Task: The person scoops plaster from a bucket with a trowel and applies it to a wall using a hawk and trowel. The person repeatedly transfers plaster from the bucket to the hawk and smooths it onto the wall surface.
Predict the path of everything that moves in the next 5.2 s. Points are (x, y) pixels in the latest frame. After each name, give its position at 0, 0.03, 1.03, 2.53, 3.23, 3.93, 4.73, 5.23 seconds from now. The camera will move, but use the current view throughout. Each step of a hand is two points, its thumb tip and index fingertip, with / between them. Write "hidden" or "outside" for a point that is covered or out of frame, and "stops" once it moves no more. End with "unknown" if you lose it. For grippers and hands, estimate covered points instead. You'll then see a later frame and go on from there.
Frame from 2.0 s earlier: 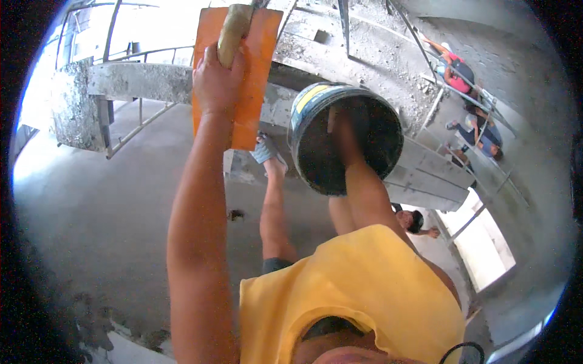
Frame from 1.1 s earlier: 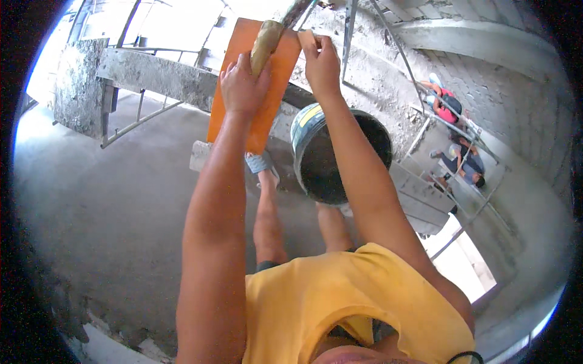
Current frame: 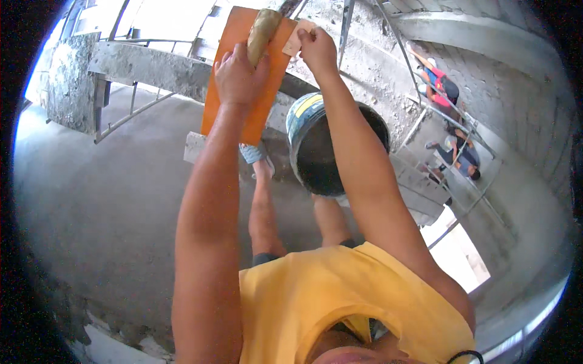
small tan sponge: (297, 38) (297, 37) (297, 33) (297, 41) (273, 36) outside outside (292, 12)
left hand: (266, 55)/(249, 49) (266, 54)/(249, 48) (268, 55)/(250, 50) (262, 53)/(243, 54) (255, 52)/(240, 53) (278, 53)/(259, 49) stops
right hand: (300, 31)/(306, 38) (300, 29)/(307, 35) (301, 27)/(309, 35) (296, 33)/(303, 40) (276, 26)/(280, 28) (274, 6)/(275, 0) (275, 4)/(275, 1) (296, 13)/(302, 16)

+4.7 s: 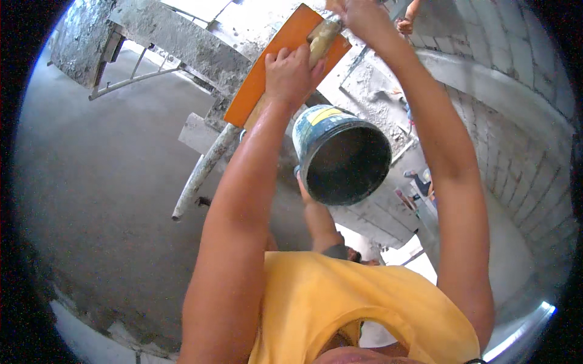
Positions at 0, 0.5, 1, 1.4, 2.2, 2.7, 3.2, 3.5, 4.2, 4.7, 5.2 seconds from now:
orange plastering float with wooden handle: (285, 72) (289, 71) (291, 69) (273, 70) (287, 74) (284, 72) (283, 71) (279, 70) (285, 73) (294, 70) (285, 58)
small tan sponge: (333, 6) (348, 29) (335, 141) (342, 135) (336, 132) (336, 57) (336, 32) (331, 38) (319, 54) (336, 152) (338, 127)
left hand: (323, 61)/(306, 52) (318, 62)/(303, 46) (324, 40)/(317, 18) (303, 38)/(289, 22) (328, 35)/(326, 21) (308, 54)/(303, 32) (316, 53)/(308, 34) (317, 56)/(309, 37) (315, 55)/(305, 35) (322, 62)/(314, 38) (301, 78)/(305, 52)
right hand: (332, 15)/(331, 11) (353, 32)/(354, 36) (325, 143)/(331, 136) (339, 134)/(331, 121) (338, 136)/(331, 127) (343, 50)/(346, 51) (337, 40)/(334, 33) (333, 37)/(333, 33) (329, 49)/(335, 47) (338, 147)/(340, 142) (342, 124)/(342, 117)

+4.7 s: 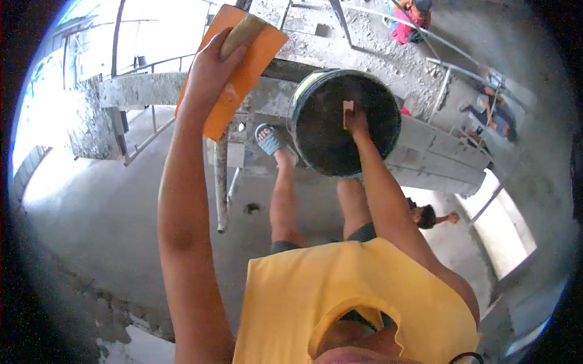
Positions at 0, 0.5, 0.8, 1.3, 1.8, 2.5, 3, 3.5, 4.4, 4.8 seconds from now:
orange plastering float with wooden handle: (228, 70) (218, 65) (213, 65) (215, 66) (212, 70) (216, 67) (231, 53) (212, 65) (216, 68) (211, 71)
small tan sponge: (348, 115) (307, 94) (261, 42) (271, 33) (267, 52) (271, 80) (349, 109) (248, 52) (261, 26) (317, 95)
left hand: (244, 48)/(230, 32) (243, 71)/(235, 47) (245, 67)/(237, 45) (245, 67)/(237, 48) (242, 71)/(235, 50) (248, 68)/(239, 46) (255, 60)/(250, 36) (244, 68)/(239, 45) (251, 65)/(243, 43) (246, 70)/(243, 49)
right hand: (347, 109)/(349, 103) (307, 88)/(309, 81) (264, 43)/(268, 43) (271, 34)/(274, 36) (271, 53)/(265, 42) (280, 84)/(277, 79) (345, 107)/(349, 104) (259, 48)/(260, 44) (265, 25)/(267, 18) (318, 96)/(319, 88)

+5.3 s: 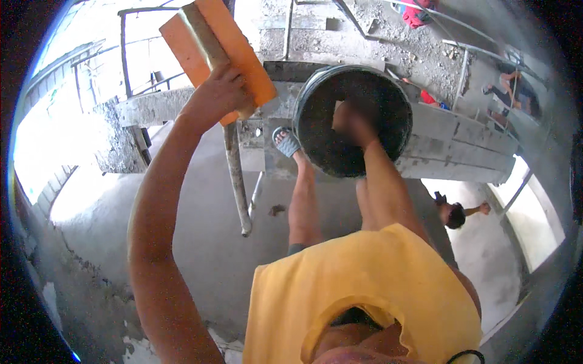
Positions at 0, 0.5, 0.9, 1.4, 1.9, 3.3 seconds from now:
orange plastering float with wooden handle: (218, 57) (218, 58) (222, 71) stops
small tan sponge: (339, 116) (266, 75) (268, 75) (251, 51) (234, 12) (345, 120)
left hand: (234, 99)/(244, 92) (237, 72)/(210, 58) (233, 69)/(209, 61) (234, 69)/(209, 59) (237, 71)/(211, 59) (230, 82)/(208, 73)
right hand: (342, 110)/(342, 106) (267, 73)/(269, 68) (262, 70)/(268, 64) (239, 47)/(253, 38) (216, 1)/outside (345, 116)/(351, 110)

